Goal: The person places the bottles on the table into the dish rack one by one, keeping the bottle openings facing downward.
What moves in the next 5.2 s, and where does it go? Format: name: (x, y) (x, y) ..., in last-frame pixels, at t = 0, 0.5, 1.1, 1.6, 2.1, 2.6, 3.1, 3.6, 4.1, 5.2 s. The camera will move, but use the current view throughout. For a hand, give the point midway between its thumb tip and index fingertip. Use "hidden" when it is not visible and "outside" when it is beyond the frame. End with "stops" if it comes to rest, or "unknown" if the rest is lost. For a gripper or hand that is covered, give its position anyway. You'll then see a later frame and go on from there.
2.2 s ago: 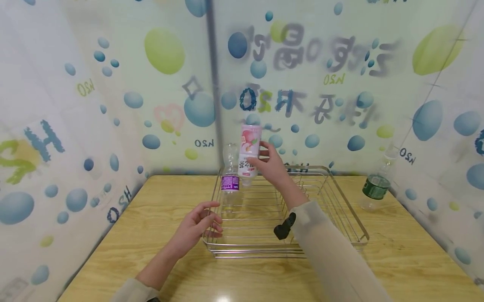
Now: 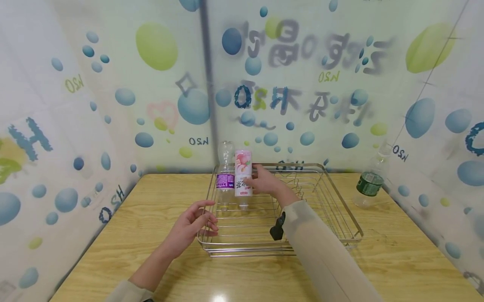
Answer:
right hand: (243, 172) (242, 173) (242, 174) (244, 170) (249, 147) (287, 140) (340, 162) (382, 170) (383, 172) (373, 169)

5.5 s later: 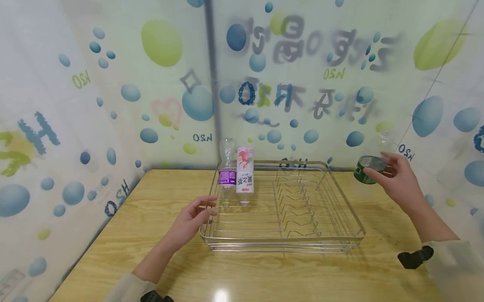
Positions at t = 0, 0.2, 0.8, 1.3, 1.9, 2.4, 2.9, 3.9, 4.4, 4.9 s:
clear plastic bottle with green label: (372, 165) (363, 159) (324, 164) (300, 181) (287, 192) (280, 194) (277, 193) (277, 190) (272, 185) (268, 181)
left hand: (210, 204) (208, 203) (217, 196) (248, 195) (264, 190) (250, 190) (239, 189) (259, 197) (261, 195) (262, 194)
right hand: (370, 161) (362, 156) (321, 164) (294, 181) (280, 195) (289, 194) (297, 191) (288, 168) (277, 157) (269, 168)

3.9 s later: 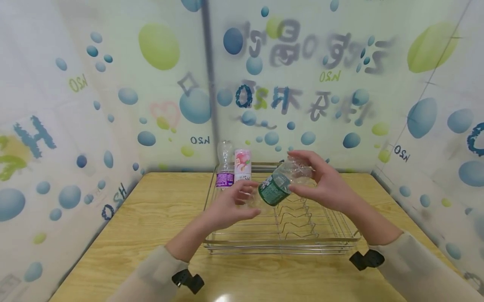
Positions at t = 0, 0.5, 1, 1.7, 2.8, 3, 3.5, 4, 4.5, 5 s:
clear plastic bottle with green label: (273, 191) (268, 187) (265, 184) (266, 186) (276, 179) (275, 172) (266, 154) (257, 150) (258, 151) (260, 160)
left hand: (256, 198) (259, 197) (259, 195) (259, 199) (206, 208) stops
right hand: (285, 169) (274, 159) (266, 170) (262, 176) (274, 165) (273, 158) (265, 139) (255, 135) (256, 136) (259, 146)

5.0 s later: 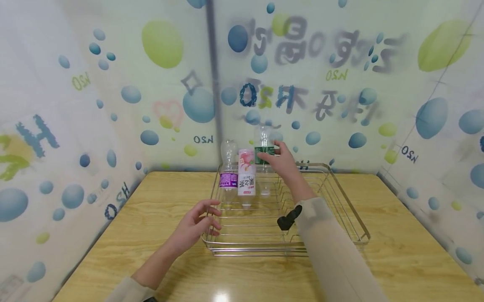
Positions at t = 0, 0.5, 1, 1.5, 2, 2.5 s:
clear plastic bottle with green label: (264, 160) (265, 167) (265, 171) stops
right hand: (263, 146) (266, 150) (265, 154) stops

